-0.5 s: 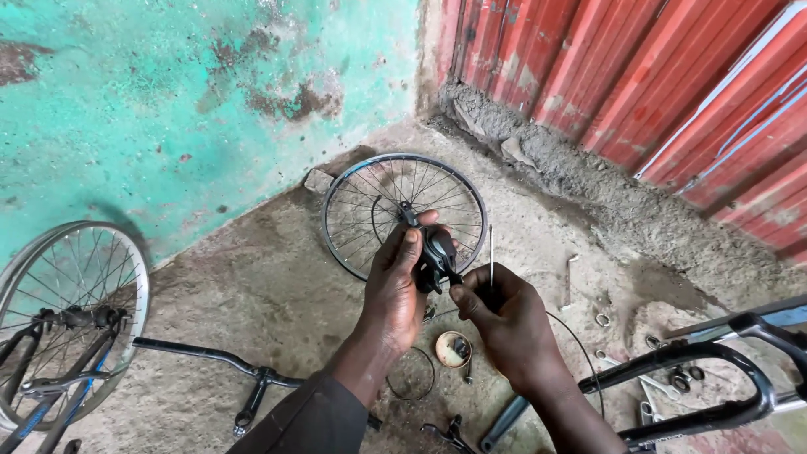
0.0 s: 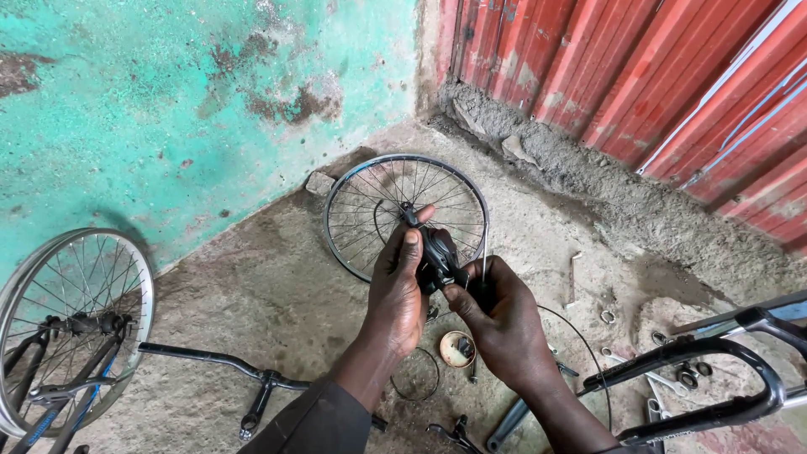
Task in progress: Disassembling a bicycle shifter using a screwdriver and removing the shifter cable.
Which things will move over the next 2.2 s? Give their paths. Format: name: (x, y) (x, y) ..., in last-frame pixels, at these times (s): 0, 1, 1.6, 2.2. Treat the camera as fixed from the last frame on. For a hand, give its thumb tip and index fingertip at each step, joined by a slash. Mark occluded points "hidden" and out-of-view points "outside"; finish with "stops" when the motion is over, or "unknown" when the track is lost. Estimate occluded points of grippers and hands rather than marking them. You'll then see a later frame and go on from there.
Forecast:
black bicycle shifter: (438, 259) (427, 263) (421, 259) (400, 257)
screwdriver with black handle: (484, 271) (466, 287) (480, 280) (445, 294)
left hand: (414, 233)/(432, 210) (395, 229)/(431, 226) (392, 234)/(428, 235) (357, 234)/(389, 227)
right hand: (448, 292)/(458, 286) (448, 300)/(448, 306) (453, 289)/(457, 270) (460, 308)/(451, 298)

